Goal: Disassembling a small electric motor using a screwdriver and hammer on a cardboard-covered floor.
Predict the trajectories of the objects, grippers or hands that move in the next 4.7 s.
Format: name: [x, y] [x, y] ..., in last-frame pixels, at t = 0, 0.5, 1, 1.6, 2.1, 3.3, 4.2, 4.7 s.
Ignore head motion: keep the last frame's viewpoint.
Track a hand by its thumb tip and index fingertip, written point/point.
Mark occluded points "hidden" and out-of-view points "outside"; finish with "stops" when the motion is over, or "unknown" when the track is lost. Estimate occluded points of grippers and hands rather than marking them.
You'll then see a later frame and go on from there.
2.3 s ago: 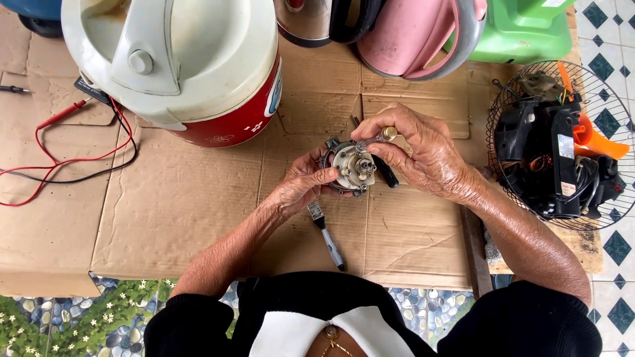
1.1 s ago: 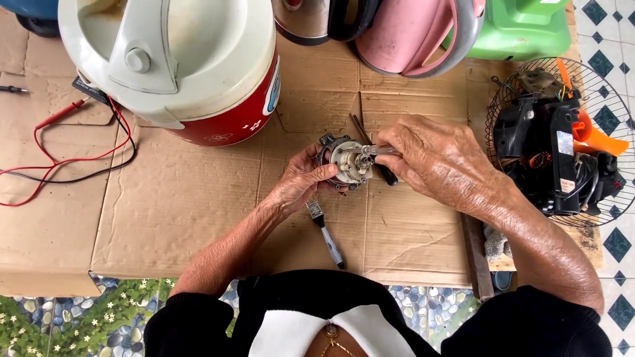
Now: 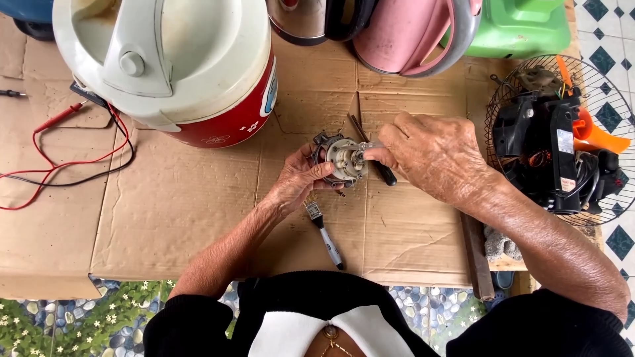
small electric motor: [340, 161] [339, 160] [338, 159] [339, 158] [338, 158] [330, 144] [336, 143] [325, 140]
clear-handled tester screwdriver: [368, 146] [369, 146] [368, 145] [368, 145] [368, 144] [433, 128] [428, 161] [428, 161]
left hand: [332, 163]/[325, 154] [332, 161]/[325, 153] [332, 161]/[325, 153] [332, 160]/[325, 152] [331, 161]/[323, 151] [321, 153]/[319, 139] [328, 155]/[319, 144] [328, 158]/[315, 147]
right hand: [371, 152]/[393, 137] [372, 151]/[392, 135] [370, 152]/[383, 127] [373, 147]/[391, 137] [375, 145]/[395, 135] [446, 131]/[455, 133] [348, 193]/[347, 192] [349, 147]/[343, 146]

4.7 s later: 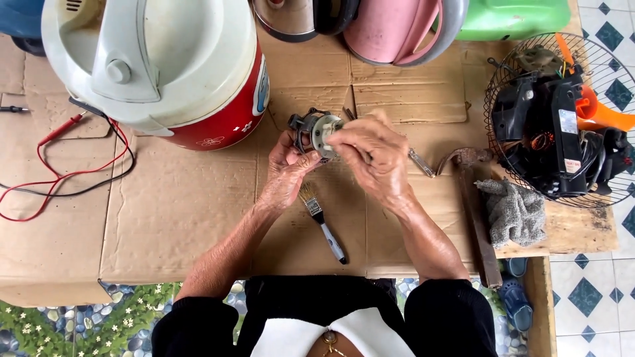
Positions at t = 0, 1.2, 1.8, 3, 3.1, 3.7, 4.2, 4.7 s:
left hand: [321, 151]/[309, 141] [324, 148]/[310, 145] [324, 147]/[309, 143] [321, 147]/[305, 144] [320, 146]/[305, 142] [314, 150]/[301, 144] [315, 146]/[303, 142] [311, 144]/[301, 140]
right hand: [337, 139]/[331, 138] [330, 136]/[325, 142] [336, 141]/[316, 135] [331, 137]/[316, 140] [329, 133]/[319, 141] [322, 136]/[323, 136] [357, 127]/[353, 112] [423, 170]/[432, 165]

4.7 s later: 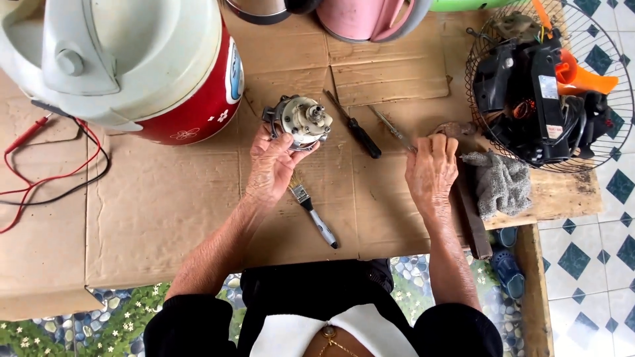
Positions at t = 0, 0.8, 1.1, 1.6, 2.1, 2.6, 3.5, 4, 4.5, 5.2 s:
clear-handled tester screwdriver: [396, 132] [441, 126] [365, 140] [339, 142] [338, 134] [336, 141] [333, 141] [326, 140] [323, 146] [320, 143]
left hand: [290, 134]/[279, 130] [294, 139]/[287, 121] [302, 141]/[287, 133] [306, 144]/[288, 131] [305, 142]/[287, 130] [305, 143]/[289, 133] [306, 143]/[291, 136] [304, 141]/[289, 131] stops
right hand: [408, 155]/[417, 149] [474, 133]/[486, 128] [381, 138]/[392, 123] [343, 142]/[345, 131] [345, 133]/[349, 120] [338, 141]/[341, 129] [336, 141]/[338, 128] [331, 135]/[327, 133] [321, 154]/[321, 135] [321, 142]/[321, 130]

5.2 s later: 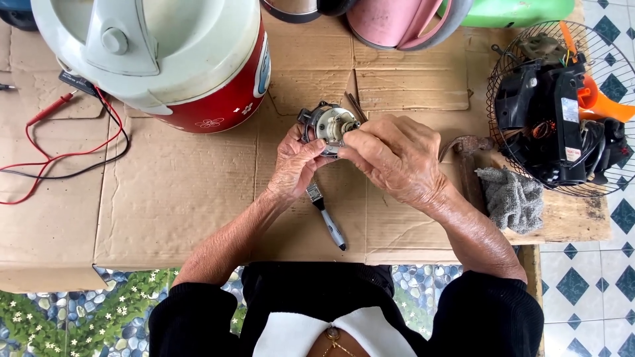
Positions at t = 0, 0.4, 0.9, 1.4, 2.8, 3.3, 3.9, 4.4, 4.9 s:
small electric motor: [329, 129] [328, 131] [327, 132] [328, 133] [334, 133] [334, 135] [319, 126] stops
clear-handled tester screwdriver: [343, 145] [344, 143] [352, 139] [353, 143] [359, 140] [359, 139] [334, 117] [325, 117] [314, 124]
left hand: [324, 139]/[312, 135] [323, 135]/[312, 135] [322, 135]/[310, 135] [323, 139]/[312, 137] [323, 151]/[315, 134] [324, 155]/[312, 145] [323, 140]/[312, 135] stops
right hand: [345, 144]/[348, 132] [349, 145]/[347, 142] [362, 138]/[361, 130] [362, 145]/[365, 137] [380, 138]/[371, 130] [375, 137]/[374, 126] [339, 138]/[332, 130] [336, 135]/[339, 133] [333, 139]/[336, 138]

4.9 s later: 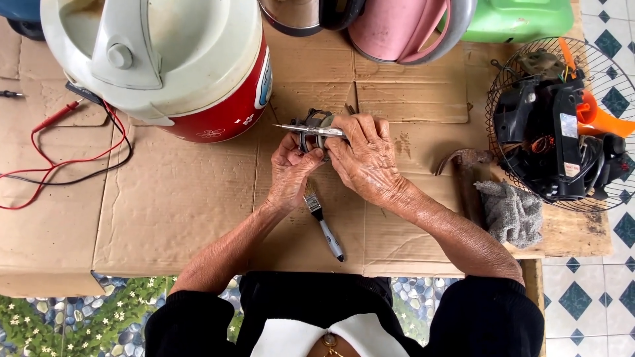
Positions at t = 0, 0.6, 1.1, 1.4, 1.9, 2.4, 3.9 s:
clear-handled tester screwdriver: [312, 130] [315, 134] [318, 118] [327, 116] [385, 136] [344, 149] [350, 144]
right hand: [330, 145]/[333, 144] [335, 150]/[338, 149] [327, 148]/[329, 142] [345, 135]/[336, 136] [392, 136]/[396, 125] [345, 150]/[346, 137] [351, 140]/[352, 133]

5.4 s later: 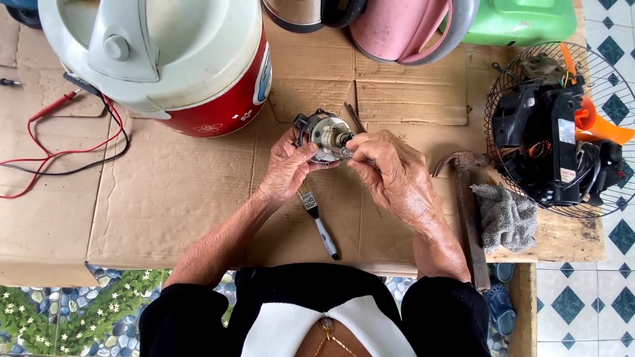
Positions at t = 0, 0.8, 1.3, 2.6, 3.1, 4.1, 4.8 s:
right hand: [351, 157]/[354, 155] [345, 158]/[349, 150] [349, 154]/[354, 144] [338, 159]/[350, 147] [340, 156]/[354, 151] [349, 155]/[356, 144] [360, 157]/[369, 149]

